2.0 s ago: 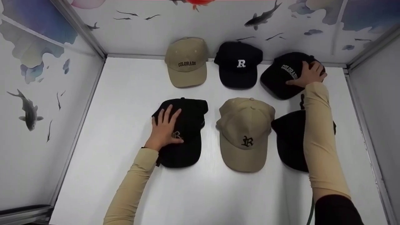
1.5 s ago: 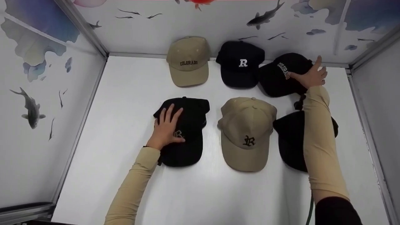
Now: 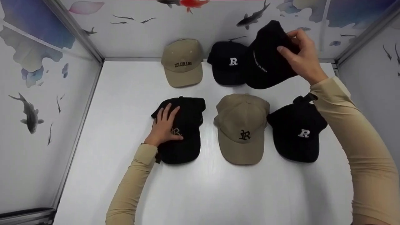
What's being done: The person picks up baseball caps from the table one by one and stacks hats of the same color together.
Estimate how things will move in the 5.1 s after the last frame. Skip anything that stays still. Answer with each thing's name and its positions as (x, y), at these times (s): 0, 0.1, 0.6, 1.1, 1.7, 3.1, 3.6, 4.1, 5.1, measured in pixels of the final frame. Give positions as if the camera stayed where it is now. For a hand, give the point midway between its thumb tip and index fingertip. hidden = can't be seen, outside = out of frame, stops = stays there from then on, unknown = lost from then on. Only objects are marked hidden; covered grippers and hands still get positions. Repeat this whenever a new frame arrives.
black COLORADO cap: (270, 56) (261, 61) (222, 95) (192, 124) (177, 139) (179, 131) stops
left hand: (185, 123) (184, 123) (158, 126) (129, 130) (125, 128) (181, 136) (182, 131) stops
right hand: (281, 47) (274, 51) (234, 87) (203, 121) (177, 120) (212, 82) (237, 70) (255, 70) (245, 69)

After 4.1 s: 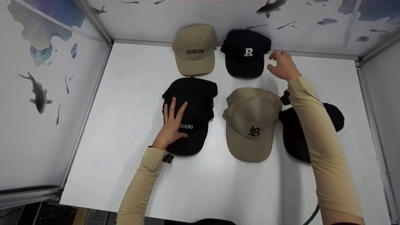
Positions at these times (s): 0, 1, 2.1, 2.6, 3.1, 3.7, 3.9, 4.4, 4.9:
navy cap with white R: (246, 53) (246, 53) (243, 52) (251, 62) (248, 63) (248, 63) (255, 67) (263, 64) (289, 51)
right hand: (272, 63) (260, 61) (248, 52) (252, 59) (260, 58) (264, 60) (267, 62) (278, 54) (308, 41)

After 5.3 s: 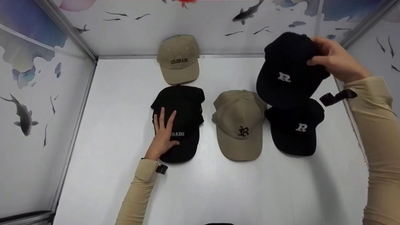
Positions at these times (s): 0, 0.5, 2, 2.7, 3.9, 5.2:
navy cap with white R: (291, 70) (300, 122) (296, 123) (291, 123) stops
left hand: (181, 128) (181, 128) (181, 128) (182, 128) (231, 159) (216, 155)
right hand: (304, 58) (313, 115) (308, 105) (308, 99) (277, 108) (231, 77)

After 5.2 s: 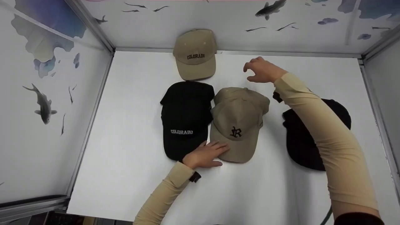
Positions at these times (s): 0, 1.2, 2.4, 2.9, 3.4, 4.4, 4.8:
beige COLORADO cap: (196, 54) (196, 54) (197, 38) (221, 8) (248, 38) (263, 103) (255, 116)
left hand: (227, 157) (197, 153) unknown
right hand: (249, 76) (211, 78) (212, 57) (246, 41) (282, 76) (296, 138) (283, 149)

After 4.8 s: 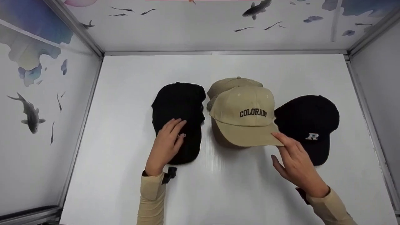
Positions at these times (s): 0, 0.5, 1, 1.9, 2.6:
beige COLORADO cap: (246, 116) (241, 122) (236, 124) stops
left hand: (189, 129) (192, 132) (203, 136) (187, 141) (178, 134)
right hand: (275, 146) (260, 156) (261, 128) (251, 96) (300, 102)

